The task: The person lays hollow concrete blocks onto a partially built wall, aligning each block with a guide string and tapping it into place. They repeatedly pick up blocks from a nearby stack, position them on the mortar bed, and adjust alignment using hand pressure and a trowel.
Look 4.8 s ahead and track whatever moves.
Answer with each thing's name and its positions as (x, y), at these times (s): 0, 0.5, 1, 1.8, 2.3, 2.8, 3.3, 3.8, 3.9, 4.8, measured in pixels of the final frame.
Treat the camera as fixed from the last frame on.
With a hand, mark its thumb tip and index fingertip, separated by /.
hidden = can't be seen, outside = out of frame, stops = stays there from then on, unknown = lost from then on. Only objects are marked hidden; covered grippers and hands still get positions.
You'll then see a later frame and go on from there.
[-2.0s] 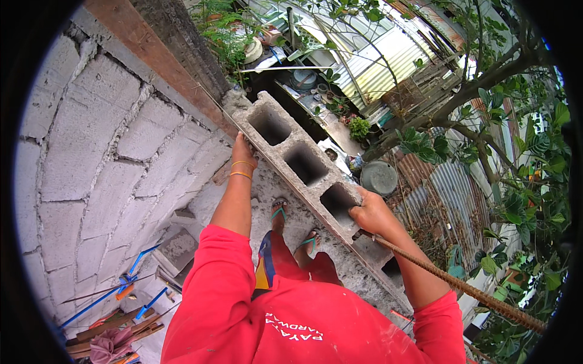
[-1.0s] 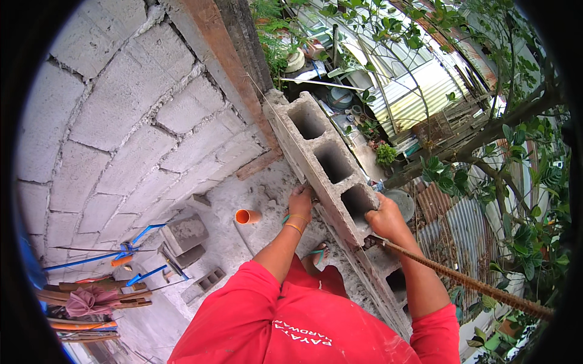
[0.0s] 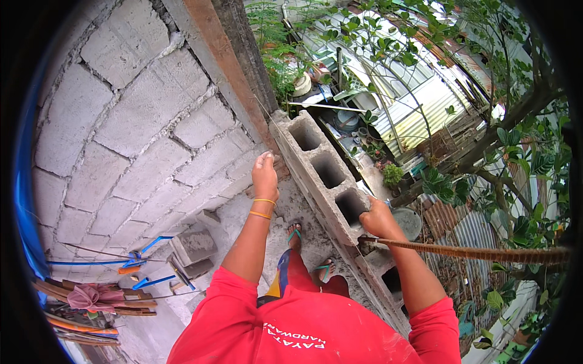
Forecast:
left hand: (272, 155)/(274, 154) (286, 132)/(301, 136) (286, 130)/(299, 130) (271, 131)/(280, 132) (271, 129)/(281, 126) (272, 128)/(283, 127) (271, 125)/(284, 125) (270, 121)/(283, 122) (269, 121)/(282, 122) (271, 123)/(286, 128)
right hand: (365, 215)/(367, 198) (365, 220)/(366, 204) (365, 219)/(365, 204) (360, 218)/(367, 204) (365, 217)/(370, 207) (357, 254)/(355, 269) (342, 209)/(348, 228) (394, 228)/(398, 233) (371, 216)/(382, 215) (364, 219)/(367, 216)

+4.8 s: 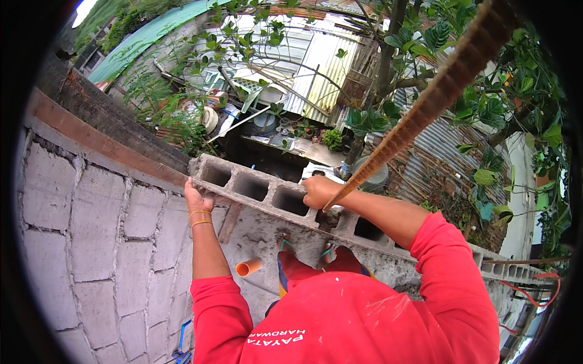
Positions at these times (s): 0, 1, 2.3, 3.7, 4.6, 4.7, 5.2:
gray three-hole concrete block: (252, 187) (258, 186) (273, 191) (261, 198) (267, 196) (264, 194) (255, 188)
left hand: (189, 176)/(204, 171) (198, 192)/(214, 195) (220, 178)/(226, 177) (211, 179)/(223, 175) (214, 188)/(229, 189) (211, 201)/(219, 202) (233, 208)/(240, 190)
right hand: (308, 199)/(310, 194) (306, 199)/(311, 187) (319, 204)/(312, 194) (305, 208)/(302, 191) (309, 208)/(305, 189) (310, 208)/(305, 190) (307, 202)/(305, 189)

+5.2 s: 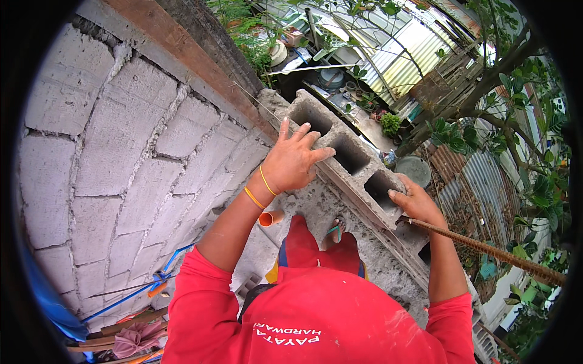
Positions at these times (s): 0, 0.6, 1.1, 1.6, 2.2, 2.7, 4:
gray three-hole concrete block: (346, 155) (347, 158) (322, 165) (327, 155) (350, 150) (347, 149) (333, 164)
small broken concrete chunk: hidden hidden (292, 202) (302, 216) (330, 258) (421, 261) (370, 174)
left hand: (313, 166)/(332, 150) (312, 153)/(329, 151) (310, 163)/(325, 168) (315, 150)/(332, 152) (313, 150)/(333, 129) (333, 136)/(320, 126) (314, 143)/(306, 137)
right hand: (391, 195)/(391, 179) (316, 249)/(316, 249) (289, 211)/(289, 203) (290, 202)/(295, 197) (328, 262)/(325, 248) (433, 259)/(421, 250) (373, 172)/(374, 167)

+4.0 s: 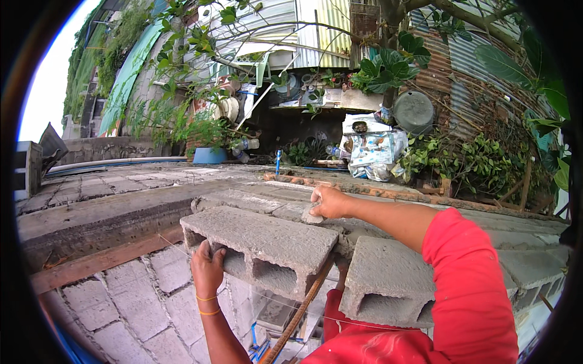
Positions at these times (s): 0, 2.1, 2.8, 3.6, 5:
gray three-hole concrete block: (255, 250) (252, 248) (241, 237) (251, 247) (248, 247)
left hand: (222, 252)/(212, 254) (219, 248)/(189, 245) (239, 248)/(230, 250) (241, 262)/(236, 252) (240, 261)/(237, 249)
right hand: (311, 214)/(314, 202) (320, 218)/(322, 206) (328, 208)/(321, 196) (314, 216)/(307, 204) (304, 218)/(311, 217)

